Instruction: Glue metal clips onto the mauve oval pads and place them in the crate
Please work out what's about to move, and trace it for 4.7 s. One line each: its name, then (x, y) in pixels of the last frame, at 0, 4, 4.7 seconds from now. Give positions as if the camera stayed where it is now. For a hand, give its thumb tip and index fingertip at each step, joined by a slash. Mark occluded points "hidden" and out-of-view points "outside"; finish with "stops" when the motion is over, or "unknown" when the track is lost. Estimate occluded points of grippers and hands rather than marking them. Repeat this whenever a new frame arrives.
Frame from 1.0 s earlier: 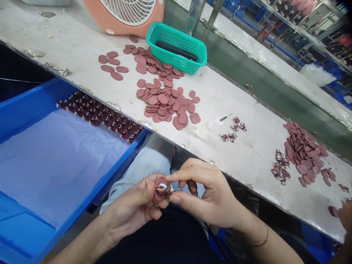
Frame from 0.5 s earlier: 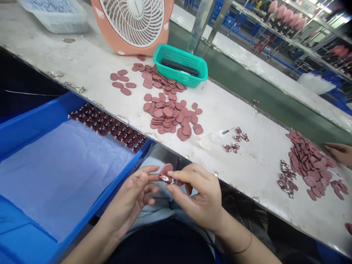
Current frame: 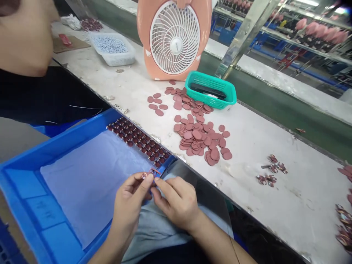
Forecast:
left hand: (151, 174)/(149, 176) (188, 153)/(199, 133) (188, 153)/(193, 134)
right hand: (156, 192)/(156, 184) (262, 158)/(256, 147) (270, 109)/(275, 106)

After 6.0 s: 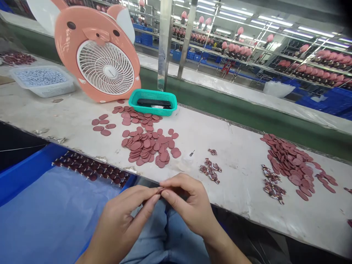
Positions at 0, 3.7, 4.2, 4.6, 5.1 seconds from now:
translucent glue bottle: (184, 163) hidden hidden hidden (190, 159)
mauve oval pad: (160, 190) (146, 216) (147, 216) (147, 214) (133, 219)
left hand: (156, 198)/(165, 193) (144, 218)/(152, 205) (143, 220)/(152, 205) (143, 216)/(151, 204) (121, 221)/(141, 207)

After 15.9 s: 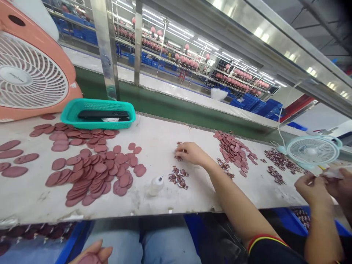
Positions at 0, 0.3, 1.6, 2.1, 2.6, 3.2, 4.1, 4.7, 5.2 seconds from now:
right hand: (175, 152)/(175, 148) (179, 158)/(182, 157) outside outside outside outside outside outside outside

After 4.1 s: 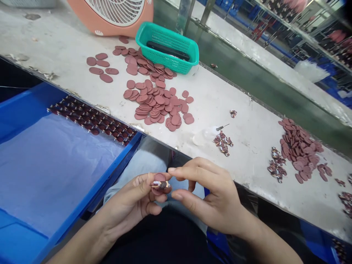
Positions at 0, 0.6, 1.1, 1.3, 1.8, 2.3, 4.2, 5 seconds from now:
mauve oval pad: (159, 181) (152, 173) (125, 148) (105, 146) hidden hidden hidden hidden
small shiny metal clip: (161, 186) (156, 178) (116, 155) (98, 151) hidden hidden hidden hidden
left hand: (160, 178)/(163, 182) (151, 167)/(162, 173) (122, 157)/(120, 162) (99, 146)/(101, 151) (98, 136)/(93, 136) (92, 125)/(87, 122) (140, 174)/(151, 160) (144, 172)/(152, 161)
right hand: (174, 195)/(168, 172) (158, 183)/(152, 171) (123, 160)/(119, 153) (109, 167)/(106, 156) (162, 164)/(155, 158) (195, 155)/(200, 150) unknown

